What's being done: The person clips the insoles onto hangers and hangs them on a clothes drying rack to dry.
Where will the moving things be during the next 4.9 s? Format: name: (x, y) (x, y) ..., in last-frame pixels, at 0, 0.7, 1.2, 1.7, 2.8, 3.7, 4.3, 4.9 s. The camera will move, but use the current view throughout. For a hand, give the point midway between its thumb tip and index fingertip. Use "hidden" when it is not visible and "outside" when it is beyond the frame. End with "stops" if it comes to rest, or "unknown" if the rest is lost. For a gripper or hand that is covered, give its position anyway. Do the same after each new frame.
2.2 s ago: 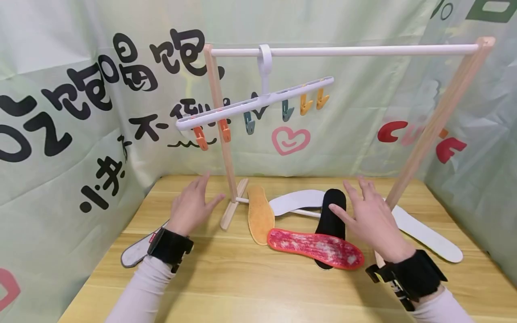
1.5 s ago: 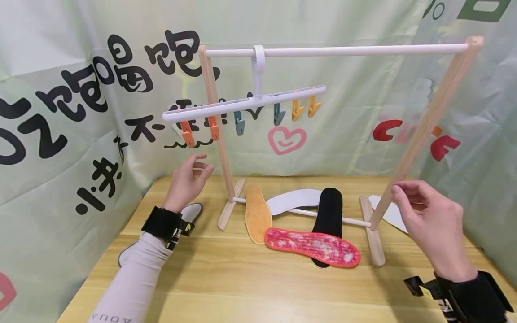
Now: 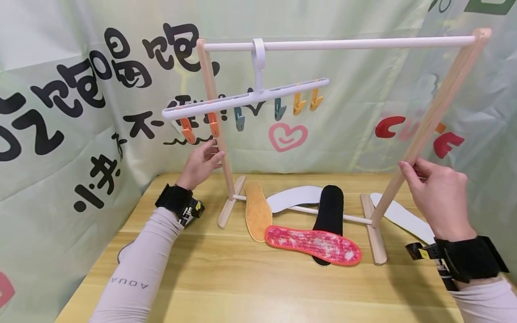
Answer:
wooden drying rack: (339, 44) (324, 44) (311, 44) stops
left hand: (226, 147) (221, 151) (215, 153) (213, 156) (212, 155) (194, 167) (185, 194) (184, 212)
right hand: (410, 167) (398, 157) (389, 150) (386, 146) (385, 147) (384, 157) (330, 171) (286, 184)

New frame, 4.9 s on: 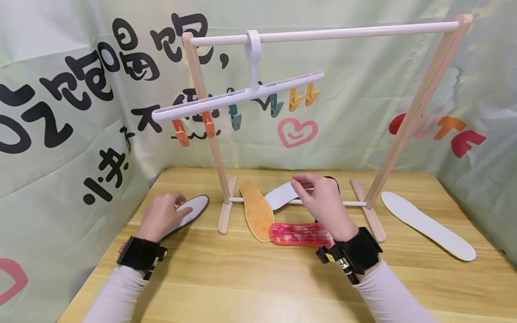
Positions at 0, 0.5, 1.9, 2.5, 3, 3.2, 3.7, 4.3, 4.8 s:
left hand: (191, 207) (192, 212) (192, 221) (191, 224) (192, 228) (194, 228) (189, 228) (191, 227) (189, 224)
right hand: (296, 182) (264, 192) (226, 217) (227, 218) (227, 219) (228, 220) (230, 221) stops

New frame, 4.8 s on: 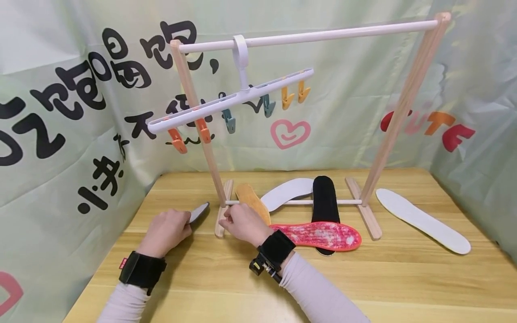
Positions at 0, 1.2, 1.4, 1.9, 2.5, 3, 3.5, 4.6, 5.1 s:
dark gray insole with pale reverse side: (172, 233) (186, 229) (189, 229) (197, 226) (202, 224) (207, 219) (213, 211) (222, 197) (221, 194)
left hand: (185, 228) (194, 225) (195, 224) (201, 219) (207, 214) (211, 208) (211, 202) (210, 196) (206, 195)
right hand: (228, 225) (230, 225) (230, 225) (232, 223) (233, 221) (234, 217) (229, 208) (236, 196) (234, 191)

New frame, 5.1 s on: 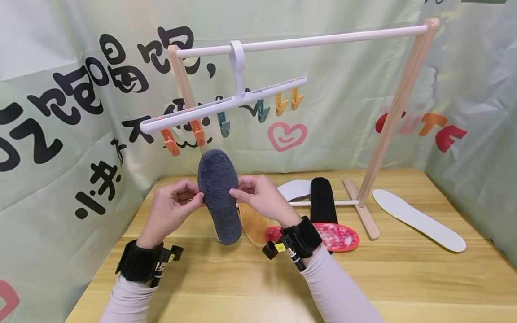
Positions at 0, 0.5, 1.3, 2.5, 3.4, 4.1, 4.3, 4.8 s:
white hanger with colored clips: (238, 100) (238, 100) (238, 100) (238, 100) (238, 100) (249, 99) stops
dark gray insole with pale reverse side: (220, 196) (220, 197) (214, 204) (196, 204) (195, 204) (197, 204) (199, 203) (201, 201)
left hand: (204, 198) (203, 198) (199, 194) (182, 189) (182, 190) (184, 191) (187, 191) (188, 190)
right hand: (232, 193) (230, 193) (224, 200) (183, 151) (169, 137) (180, 135) stops

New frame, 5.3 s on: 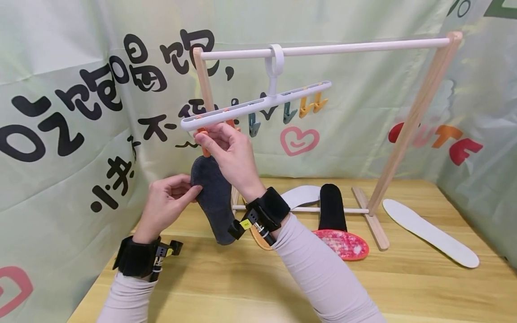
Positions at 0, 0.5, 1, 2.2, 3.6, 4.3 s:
dark gray insole with pale reverse side: (214, 200) (214, 198) (215, 195) (214, 193) (216, 189) (228, 191)
right hand: (201, 134) (201, 136) (200, 137) (203, 138) (214, 152) (224, 156)

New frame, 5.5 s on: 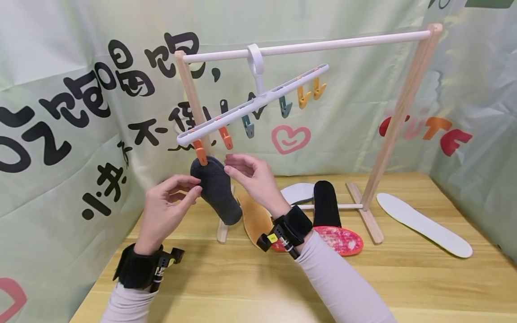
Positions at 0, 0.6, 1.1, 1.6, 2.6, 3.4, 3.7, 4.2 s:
left hand: (203, 187) (223, 197) (244, 204) (256, 208) (266, 208) (267, 211) stops
right hand: (230, 164) (243, 168) (249, 180) (260, 197) (272, 210) (277, 222) (278, 225) (278, 232)

